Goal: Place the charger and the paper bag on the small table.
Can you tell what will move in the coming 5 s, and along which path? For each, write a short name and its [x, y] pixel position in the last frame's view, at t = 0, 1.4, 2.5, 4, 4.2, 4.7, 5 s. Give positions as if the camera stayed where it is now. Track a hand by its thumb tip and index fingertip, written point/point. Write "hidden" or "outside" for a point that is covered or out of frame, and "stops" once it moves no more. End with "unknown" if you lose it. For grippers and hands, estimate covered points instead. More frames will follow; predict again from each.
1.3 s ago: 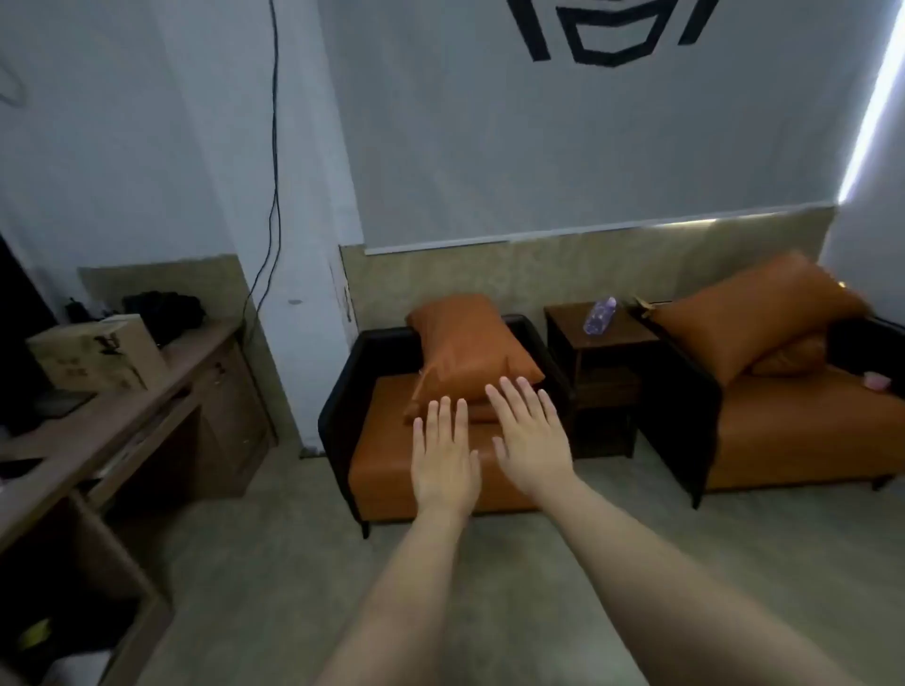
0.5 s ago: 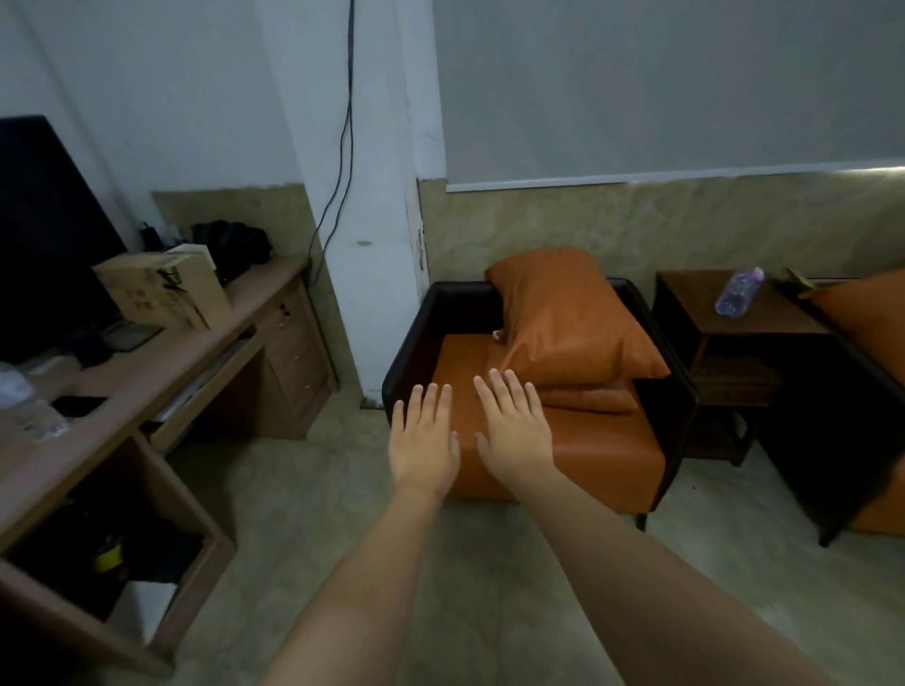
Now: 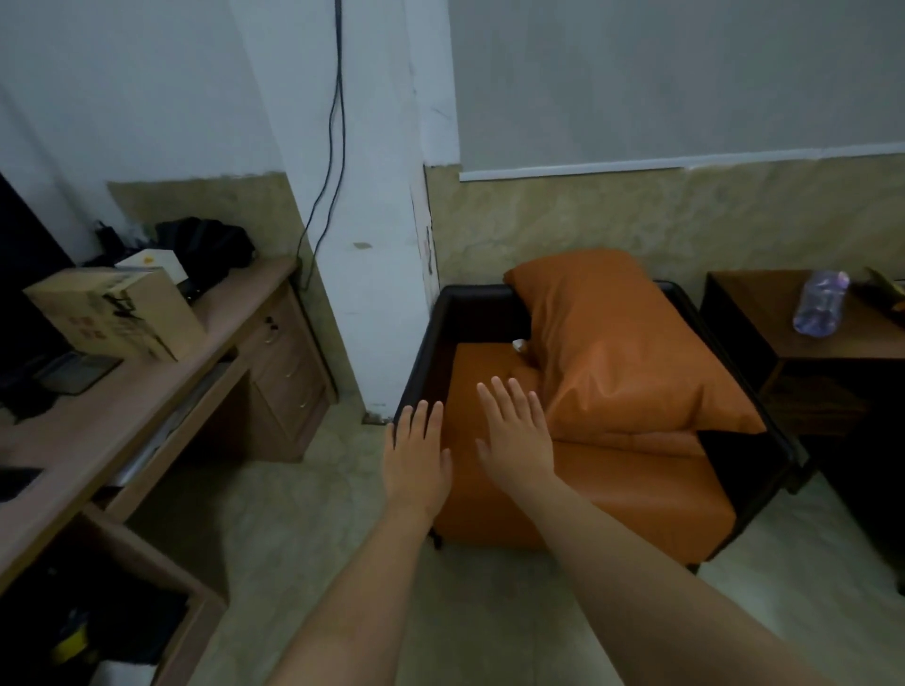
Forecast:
white charger: [519, 345] [519, 345] hidden [514, 309] [508, 297] [513, 264] [542, 241]
large orange leather pillow: [622, 347] [622, 347] [658, 315] [653, 337] [649, 347] [620, 335] [619, 332]
left hand: [449, 438]/[436, 392] [478, 287]/[477, 274] [533, 310]/[533, 297] [517, 311]/[518, 304] [510, 299]/[512, 291] [514, 268]/[520, 255] [546, 249]/[548, 236]
right hand: [477, 429]/[482, 375] [500, 286]/[512, 270] [584, 283]/[607, 260] [573, 293]/[585, 279] [566, 286]/[576, 281] [554, 254]/[570, 242] [586, 249]/[605, 231]

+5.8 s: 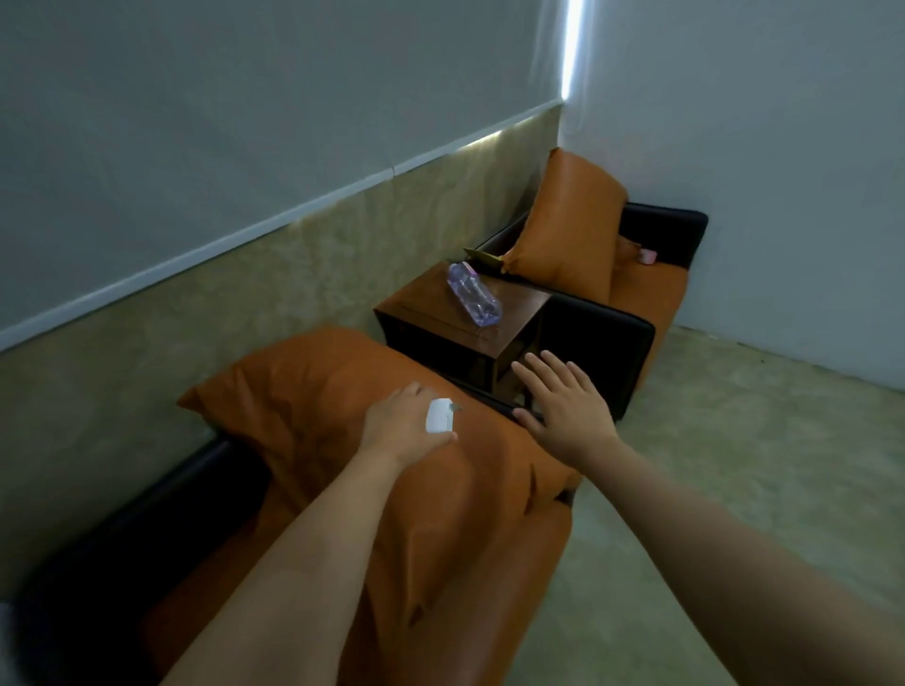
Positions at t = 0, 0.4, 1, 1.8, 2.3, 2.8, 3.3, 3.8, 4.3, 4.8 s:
white charger: [440, 416] [462, 327] [460, 308] [414, 323] [405, 339] [379, 366] [369, 377] [371, 374] [389, 327] [403, 272]
brown paper bag: hidden hidden hidden hidden [379, 395] [379, 395] [373, 396] [382, 371] [398, 332] [440, 293]
large orange leather pillow: [389, 467] [389, 467] [389, 467] [389, 467] [338, 459] [316, 512] [300, 537] [301, 561] [311, 548] [273, 512]
left hand: [459, 429]/[438, 393] [480, 334]/[458, 316] [476, 301]/[445, 305] [427, 312]/[407, 332] [413, 325]/[398, 349] [387, 356]/[371, 374] [378, 367]/[362, 385] [379, 360]/[364, 383] [395, 318]/[381, 331] [413, 262]/[393, 274]
right hand: [511, 401]/[516, 354] [532, 332]/[532, 296] [530, 291]/[519, 273] [448, 314]/[435, 305] [421, 331]/[410, 327] [387, 370]/[381, 363] [381, 380]/[385, 386] [397, 360]/[402, 365] [408, 301]/[415, 307] [433, 242]/[440, 250]

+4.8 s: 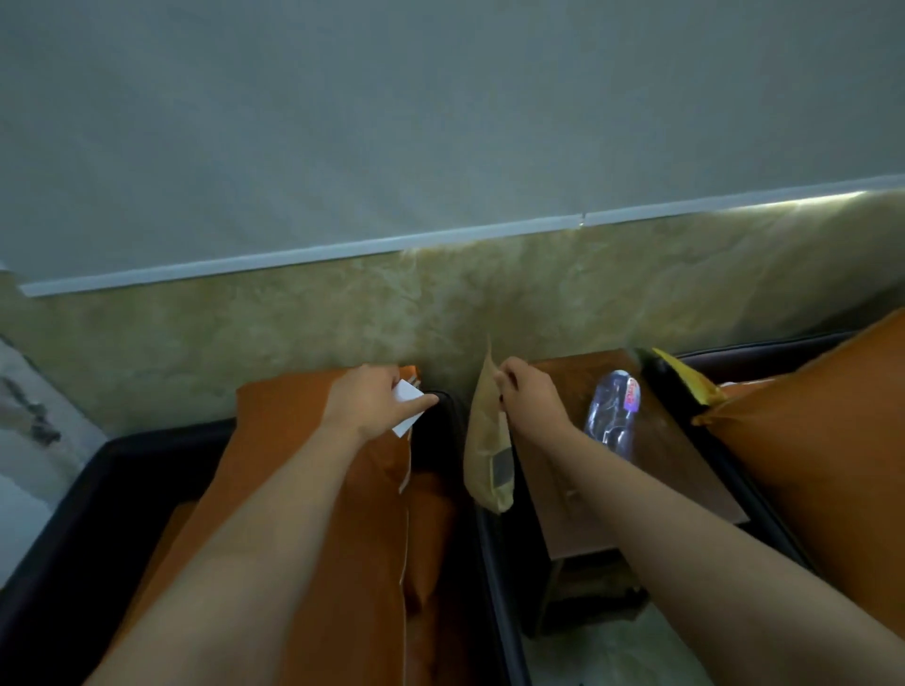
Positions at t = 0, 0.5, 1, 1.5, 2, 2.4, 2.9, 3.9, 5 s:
white charger: [406, 403] [497, 378] [580, 365] [517, 364] [479, 362] [529, 325] [607, 317] [595, 351] [597, 351]
brown paper bag: [488, 438] [572, 394] [620, 367] [578, 340] [526, 320] [533, 319] stops
left hand: [435, 393]/[386, 399] [524, 370]/[475, 374] [603, 360]/[561, 361] [534, 355]/[500, 364] [494, 354]/[467, 363] [547, 321]/[515, 331] [628, 318]/[606, 314] [581, 370]/[567, 361] [539, 338]/[492, 327]
right hand: [499, 372]/[504, 389] [594, 324]/[600, 339] [644, 301]/[642, 317] [595, 279]/[591, 291] [518, 319]/[522, 329] [536, 298]/[536, 302] [603, 319]/[610, 311] [597, 353]/[604, 348] [544, 325]/[552, 304]

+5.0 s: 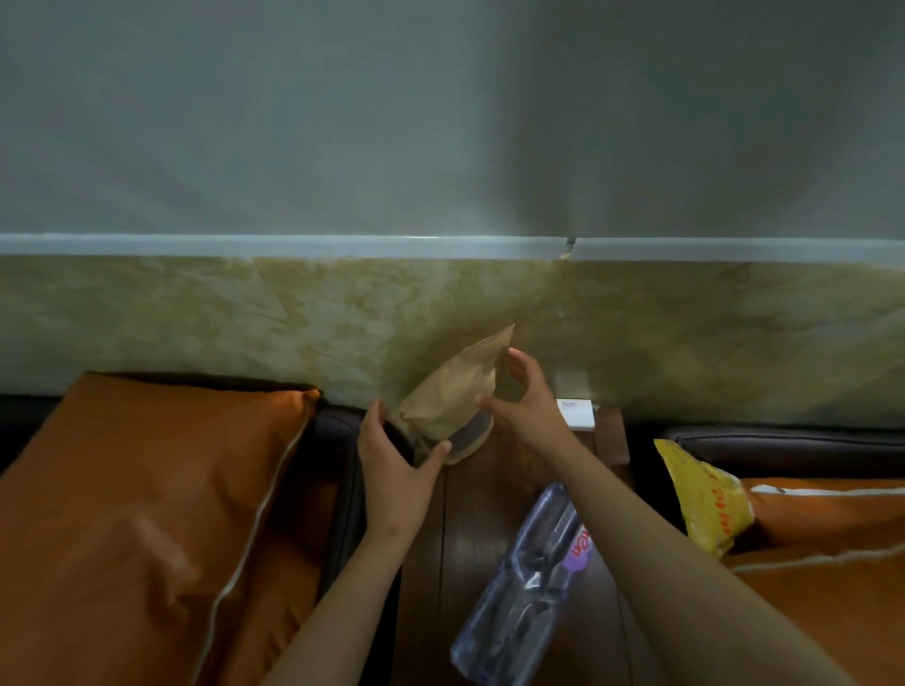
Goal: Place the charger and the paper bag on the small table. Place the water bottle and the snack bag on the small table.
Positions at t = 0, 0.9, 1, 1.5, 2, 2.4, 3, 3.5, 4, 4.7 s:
brown paper bag: [450, 403] [449, 386] [448, 387] stops
clear plastic water bottle: [523, 587] [523, 587] [523, 587] [523, 587] [523, 587] [537, 580] [541, 478] [527, 448] [542, 420] [546, 383]
left hand: [447, 441]/[379, 399] [449, 413]/[420, 376] [450, 414]/[421, 379] [464, 446]/[405, 406] [586, 545]/[525, 468] [595, 585]/[545, 501] [589, 500]/[533, 423] [557, 490]/[501, 406] [559, 464]/[525, 396] [561, 415]/[523, 391]
right hand: [475, 400]/[507, 354] [465, 405]/[479, 382] [467, 405]/[484, 382] [478, 422]/[519, 394] [557, 478]/[595, 443] [564, 517]/[574, 519] [545, 461]/[591, 421] [560, 461]/[578, 407] [547, 463]/[578, 416] [554, 421]/[580, 381]

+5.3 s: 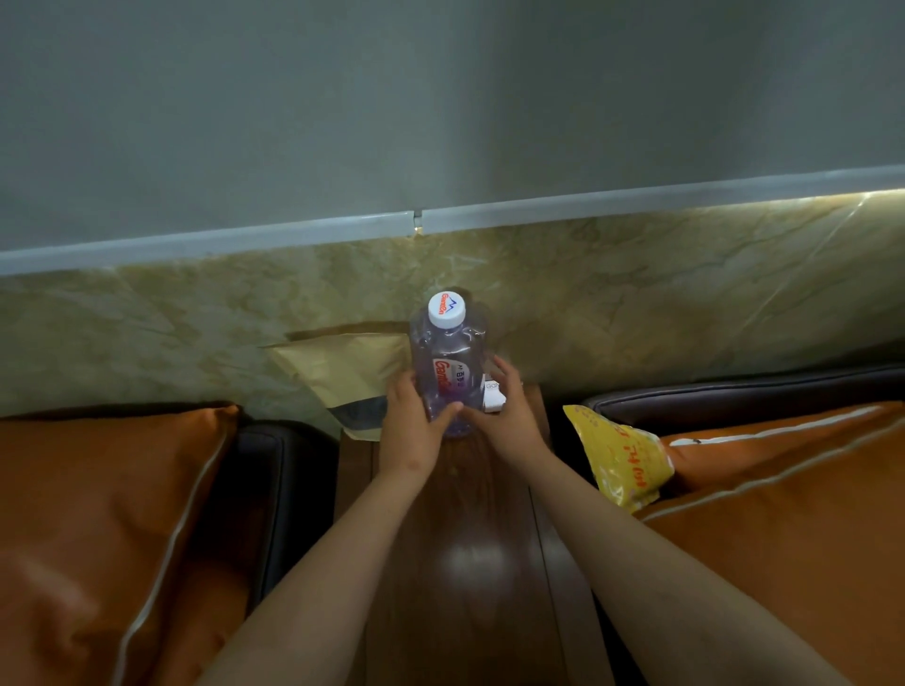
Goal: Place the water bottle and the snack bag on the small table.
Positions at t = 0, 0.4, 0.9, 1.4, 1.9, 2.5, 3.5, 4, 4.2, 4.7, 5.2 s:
yellow snack bag: [622, 457] [622, 457] [622, 457] [618, 460] [652, 451] outside outside outside outside outside outside
left hand: [460, 403]/[421, 374] [486, 457]/[461, 416] [594, 506]/[593, 445] [621, 486]/[581, 451] [669, 455]/[665, 446] outside outside outside outside outside outside
right hand: [450, 410]/[490, 362] [507, 459]/[540, 410] [676, 542]/[710, 486] [701, 539]/[733, 493] [779, 572]/[827, 531] outside unknown

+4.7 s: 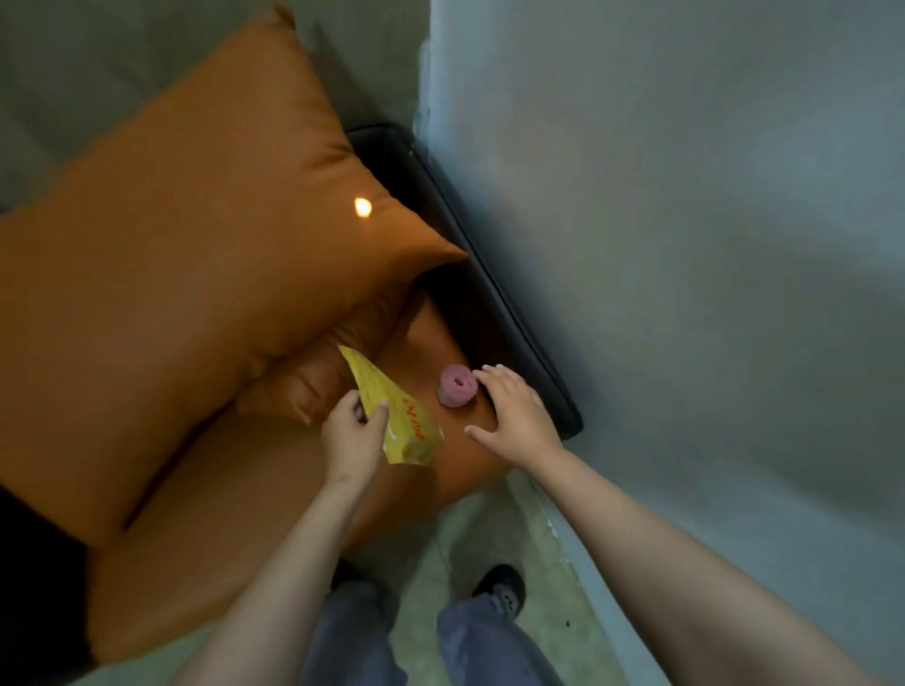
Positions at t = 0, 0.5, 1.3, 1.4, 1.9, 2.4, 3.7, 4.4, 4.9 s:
yellow snack bag: [396, 413] [409, 406] [412, 443] [411, 465] outside hidden hidden outside outside
small pink roll: [457, 386] [452, 383] [446, 361] [442, 351] [171, 480] outside outside outside outside
left hand: [383, 403]/[385, 406] [410, 401]/[412, 401] [391, 429]/[393, 427] [380, 448]/[379, 441] outside outside outside outside outside
right hand: [464, 424]/[477, 366] [442, 399]/[452, 352] [442, 392]/[442, 326] [437, 390]/[437, 314] [168, 550]/[112, 427] outside outside outside outside

